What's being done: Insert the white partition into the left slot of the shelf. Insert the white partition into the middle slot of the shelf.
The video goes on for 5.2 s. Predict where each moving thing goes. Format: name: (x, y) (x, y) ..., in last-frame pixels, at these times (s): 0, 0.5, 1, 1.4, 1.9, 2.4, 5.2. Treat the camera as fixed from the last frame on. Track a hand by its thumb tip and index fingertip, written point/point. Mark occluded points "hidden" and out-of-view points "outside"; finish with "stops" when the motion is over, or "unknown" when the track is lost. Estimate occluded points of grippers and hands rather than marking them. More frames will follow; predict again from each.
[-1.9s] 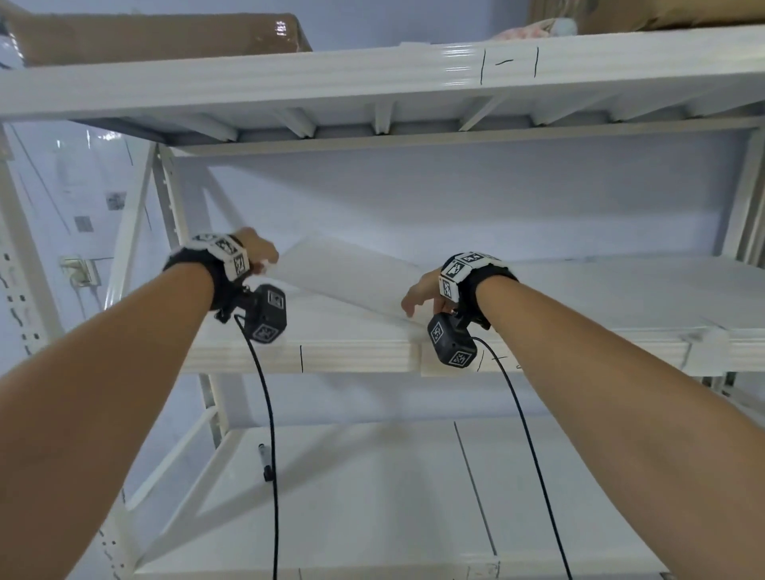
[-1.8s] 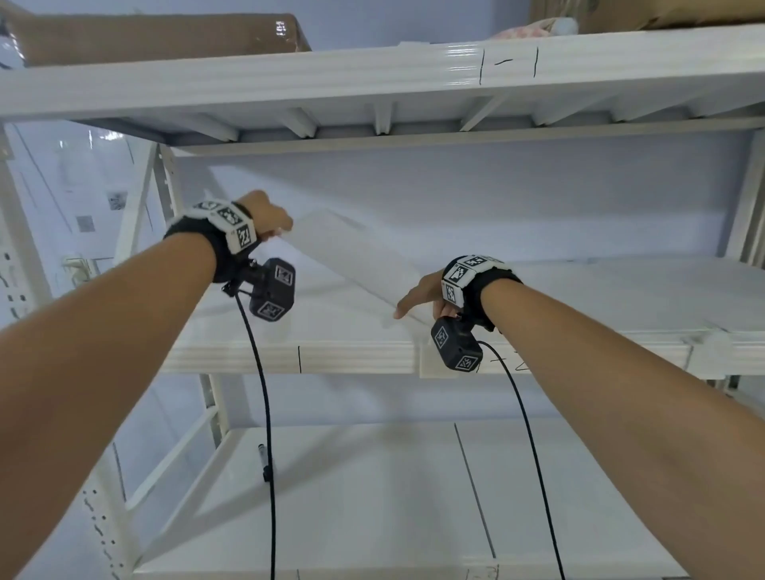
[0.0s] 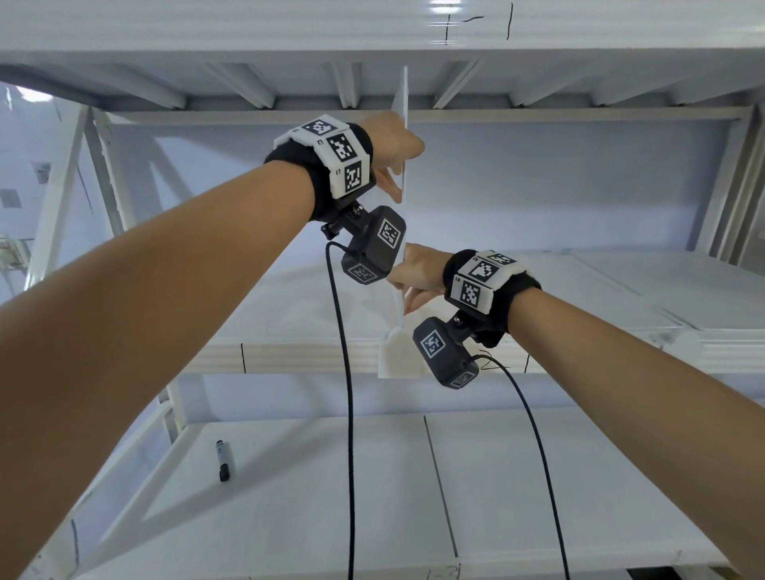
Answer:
translucent white partition panel: (402, 203) (403, 201) (394, 225) (409, 203) (404, 197) (398, 206) outside
translucent white partition panel: (574, 287) (574, 287) (574, 287) (574, 287) (574, 287) (574, 287) outside
right hand: (388, 286)/(389, 282) (394, 281)/(393, 279) (393, 293)/(391, 304) (395, 308)/(395, 302) (401, 304)/(396, 292) (389, 321)/(402, 311) (682, 286)/(694, 275)

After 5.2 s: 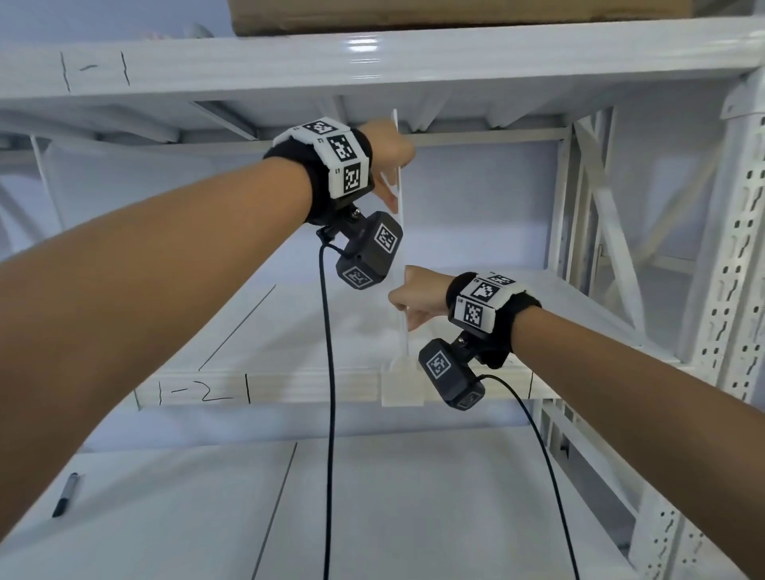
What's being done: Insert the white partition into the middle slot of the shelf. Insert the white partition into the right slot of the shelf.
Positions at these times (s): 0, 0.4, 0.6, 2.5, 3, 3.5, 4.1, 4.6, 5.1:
translucent white partition panel: (400, 233) (395, 232) (399, 233) (406, 238) (407, 238) (408, 239) (418, 216) stops
translucent white partition panel: (556, 309) (556, 309) (556, 309) (556, 309) (556, 309) (556, 309) (556, 309) (482, 313) (496, 304)
left hand: (400, 156)/(407, 166) (419, 175)/(392, 172) (399, 160)/(405, 163) (413, 210)/(418, 216) unknown
right hand: (394, 311)/(398, 299) (389, 311)/(391, 301) (389, 310)/(391, 300) (399, 330)/(401, 325) unknown

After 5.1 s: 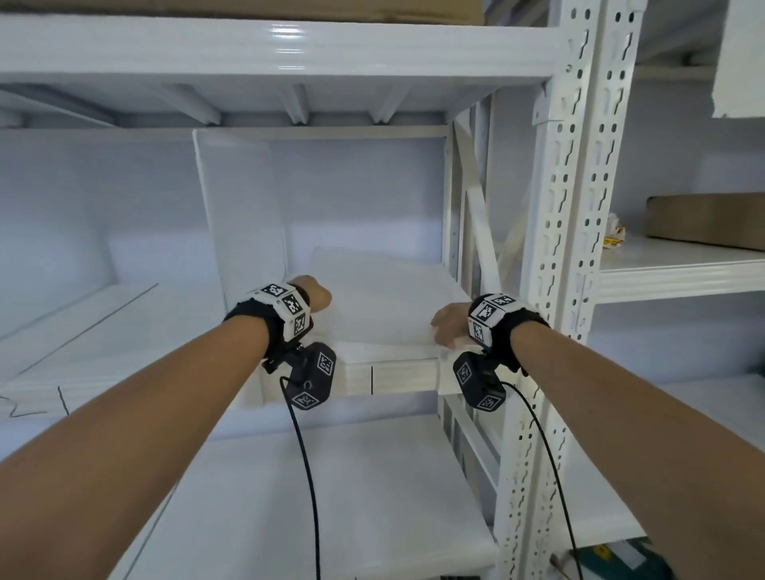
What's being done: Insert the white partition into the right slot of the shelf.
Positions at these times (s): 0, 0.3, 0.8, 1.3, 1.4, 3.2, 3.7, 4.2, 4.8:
translucent white partition panel: (380, 299) (385, 262) (428, 221) (450, 221) (451, 221) (449, 219) (449, 229) (449, 237) (446, 237)
left hand: (319, 300)/(318, 313) (343, 211)/(326, 200) (458, 201)/(434, 192) (471, 215)/(454, 188) (472, 214)/(457, 189) (469, 198)/(480, 203) unknown
right hand: (442, 343)/(440, 334) (421, 325)/(431, 298) (428, 301)/(426, 289) (456, 297)/(452, 291) (453, 303)/(444, 292) unknown

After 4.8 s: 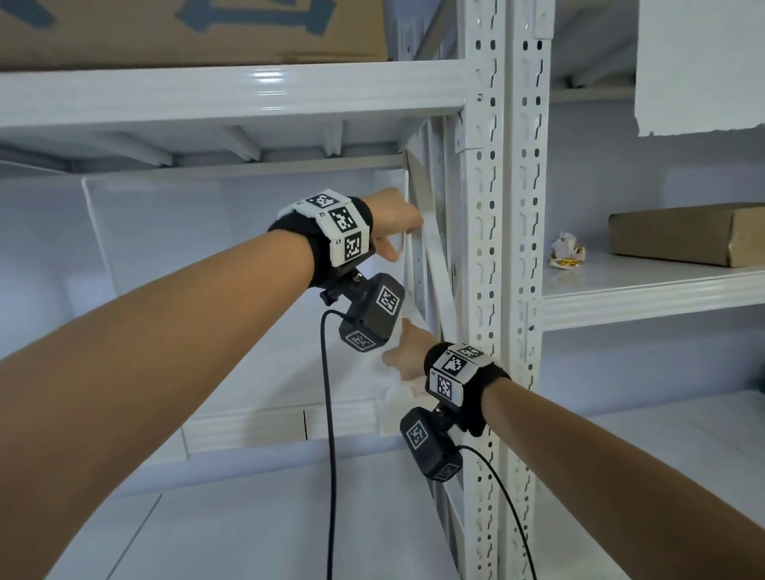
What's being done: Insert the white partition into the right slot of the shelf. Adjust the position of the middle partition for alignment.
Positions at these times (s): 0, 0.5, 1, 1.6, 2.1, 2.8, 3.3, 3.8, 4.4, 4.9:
translucent white partition panel: (14, 276) (14, 276) (14, 276) (14, 276) (14, 276) (14, 276) (14, 276) (57, 274) (98, 265) (96, 259)
translucent white partition panel: (398, 265) (400, 249) (401, 255) (396, 261) (397, 255) (397, 255) (397, 255) (397, 255) hidden hidden
left hand: (410, 229)/(406, 224) (400, 219)/(395, 192) (399, 220)/(398, 192) (413, 195)/(404, 169) (314, 312)/(299, 282) outside outside outside outside outside
right hand: (385, 356)/(395, 338) (389, 313)/(386, 307) (396, 335)/(398, 335) (391, 362)/(403, 362) (386, 366)/(405, 359) outside/(27, 412) outside outside outside outside

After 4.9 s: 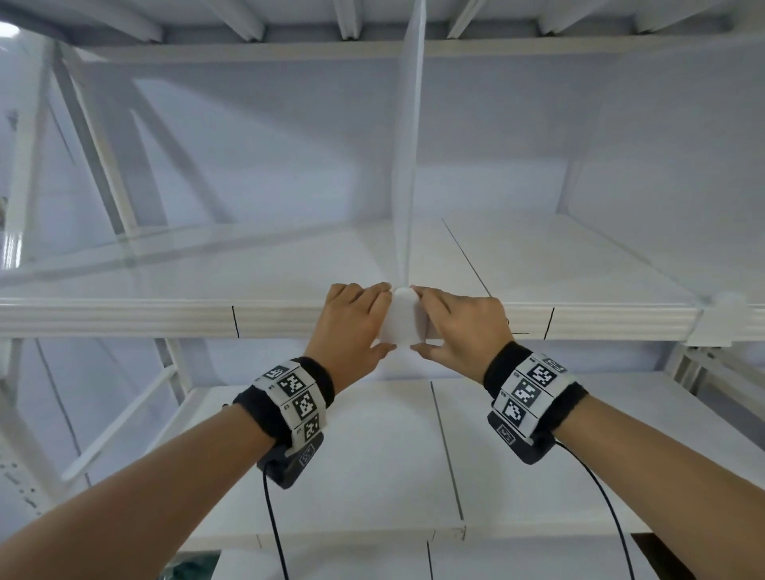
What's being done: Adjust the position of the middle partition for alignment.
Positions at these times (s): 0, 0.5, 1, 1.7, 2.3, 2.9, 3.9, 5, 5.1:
translucent white partition panel: (408, 149) (413, 150) (380, 155) (319, 163) (265, 175) (263, 181) (265, 182) (259, 142) (252, 156)
left hand: (390, 353)/(383, 299) (380, 351)/(375, 302) (338, 350)/(332, 308) (274, 347)/(267, 306) (209, 345)/(197, 307) (205, 346)/(191, 305) (208, 350)/(194, 305) (194, 332)/(190, 297) (198, 305)/(176, 286)
right hand: (418, 361)/(423, 305) (410, 350)/(415, 294) (370, 351)/(375, 296) (303, 348)/(305, 299) (228, 349)/(235, 298) (219, 346)/(226, 296) (226, 343)/(229, 305) (228, 346)/(242, 298) (254, 331)/(268, 280)

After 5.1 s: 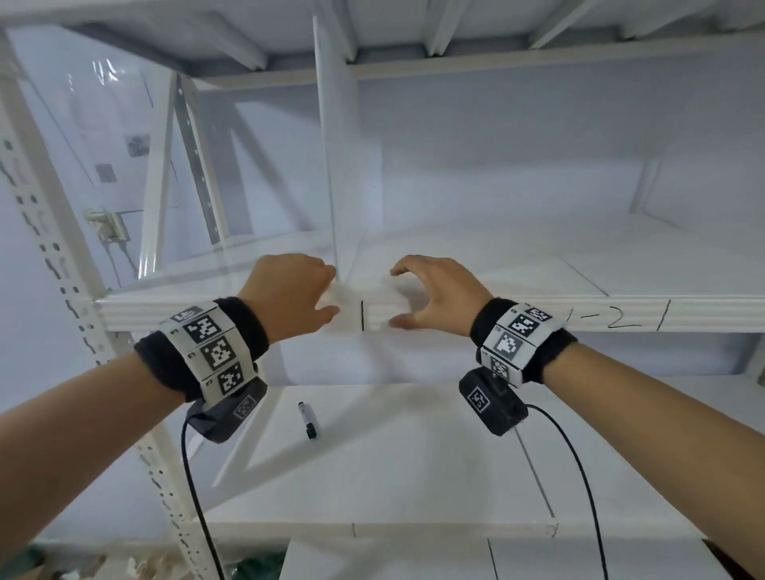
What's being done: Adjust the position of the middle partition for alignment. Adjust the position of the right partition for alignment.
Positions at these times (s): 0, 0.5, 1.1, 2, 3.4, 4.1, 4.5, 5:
translucent white partition panel: (711, 155) (711, 155) (711, 155) (648, 157) (643, 166) (587, 172) (561, 179) (515, 187)
left hand: (342, 299)/(319, 283) (646, 301)/(617, 258) outside outside outside (718, 346)/(705, 311) (687, 340)/(674, 305) (641, 337)/(625, 307)
right hand: (389, 323)/(393, 277) (684, 319)/(676, 267) outside outside outside (741, 342)/(740, 296) (710, 341)/(708, 297) (663, 342)/(658, 299)

